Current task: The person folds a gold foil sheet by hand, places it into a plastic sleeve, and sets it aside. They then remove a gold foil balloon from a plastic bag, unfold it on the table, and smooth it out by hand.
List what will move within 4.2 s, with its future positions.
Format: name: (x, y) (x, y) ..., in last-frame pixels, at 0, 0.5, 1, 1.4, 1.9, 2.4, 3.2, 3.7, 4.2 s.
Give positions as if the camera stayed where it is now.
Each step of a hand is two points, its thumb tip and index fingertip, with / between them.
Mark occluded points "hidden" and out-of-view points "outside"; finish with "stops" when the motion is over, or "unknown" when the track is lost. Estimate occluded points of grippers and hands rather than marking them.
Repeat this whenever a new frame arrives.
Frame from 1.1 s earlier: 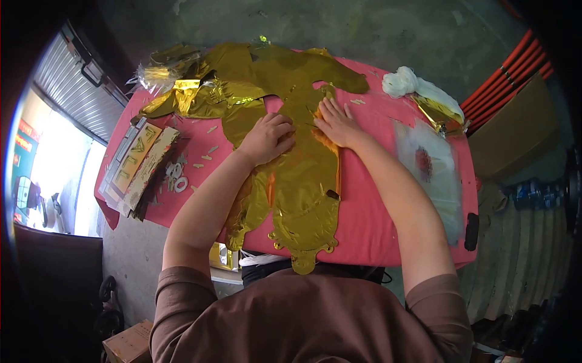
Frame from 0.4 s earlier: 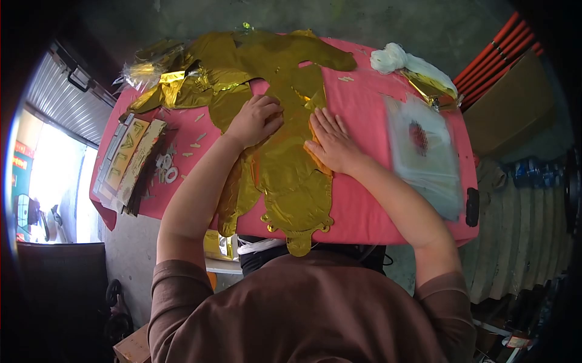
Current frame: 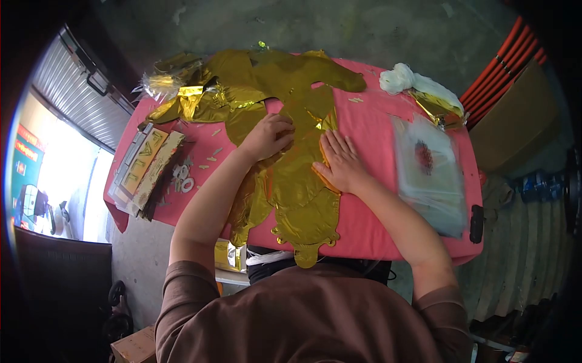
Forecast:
left hand: (290, 138)/(293, 127) (238, 193)/(224, 182) (251, 193)/(242, 176) (323, 215)/(327, 194) (293, 182)/(296, 156) (300, 187)/(303, 156) (304, 176)/(306, 139) (281, 207)/(289, 186) (297, 151)/(298, 130)

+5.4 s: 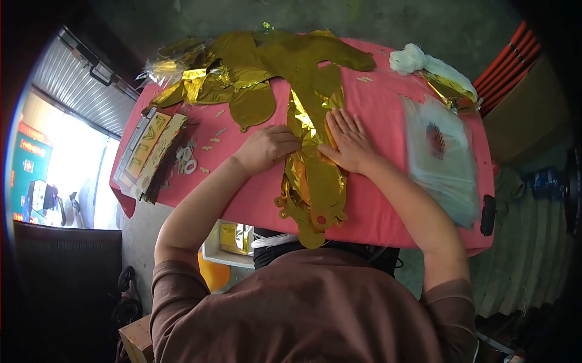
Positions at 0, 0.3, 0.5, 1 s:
large gold foil balloon sheet: (315, 123) (312, 126) (312, 129) (310, 104)
left hand: (290, 154)/(300, 146) (287, 155)/(293, 150) (283, 165)/(294, 158) (292, 140)/(288, 142)
right hand: (324, 145)/(332, 113) (352, 155)/(334, 134) (339, 176)/(322, 165) (334, 130)/(335, 135)

